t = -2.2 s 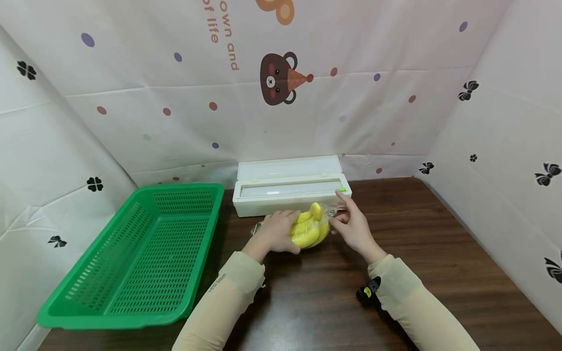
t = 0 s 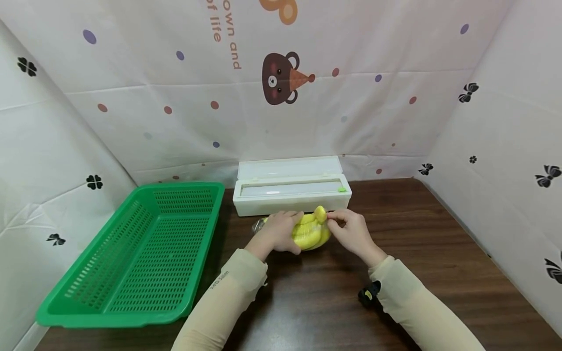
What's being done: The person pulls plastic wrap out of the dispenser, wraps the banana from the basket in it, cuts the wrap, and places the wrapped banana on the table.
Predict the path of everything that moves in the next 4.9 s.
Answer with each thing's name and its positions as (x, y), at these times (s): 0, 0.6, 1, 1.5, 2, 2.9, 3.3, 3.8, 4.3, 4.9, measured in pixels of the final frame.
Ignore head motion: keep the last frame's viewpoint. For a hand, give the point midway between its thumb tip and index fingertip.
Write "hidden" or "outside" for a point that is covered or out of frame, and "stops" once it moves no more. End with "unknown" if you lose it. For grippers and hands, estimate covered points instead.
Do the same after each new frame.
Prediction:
left hand: (304, 233) (304, 232) (300, 232) (298, 230) (291, 235) (289, 272) (291, 270) (288, 263) (286, 262) (279, 256)
right hand: (330, 219) (322, 214) (318, 208) (313, 202) (310, 200) (305, 198) (305, 198) (306, 199) (307, 195) (296, 238)

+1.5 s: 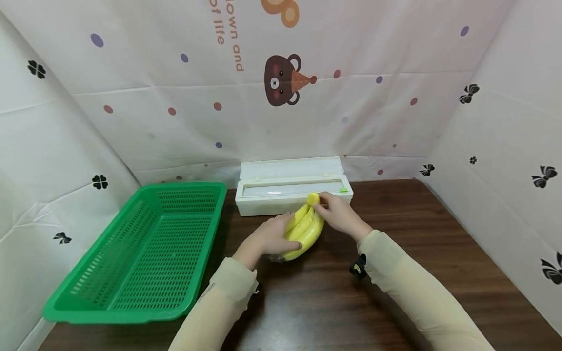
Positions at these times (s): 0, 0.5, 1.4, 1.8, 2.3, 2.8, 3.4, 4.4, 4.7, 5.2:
left hand: (299, 229) (292, 235) (291, 271) (293, 269) (290, 262) (288, 261) (281, 255) (283, 253) (287, 252) (292, 253)
right hand: (315, 201) (311, 200) (306, 198) (306, 198) (307, 199) (308, 195) (297, 237) (300, 248) stops

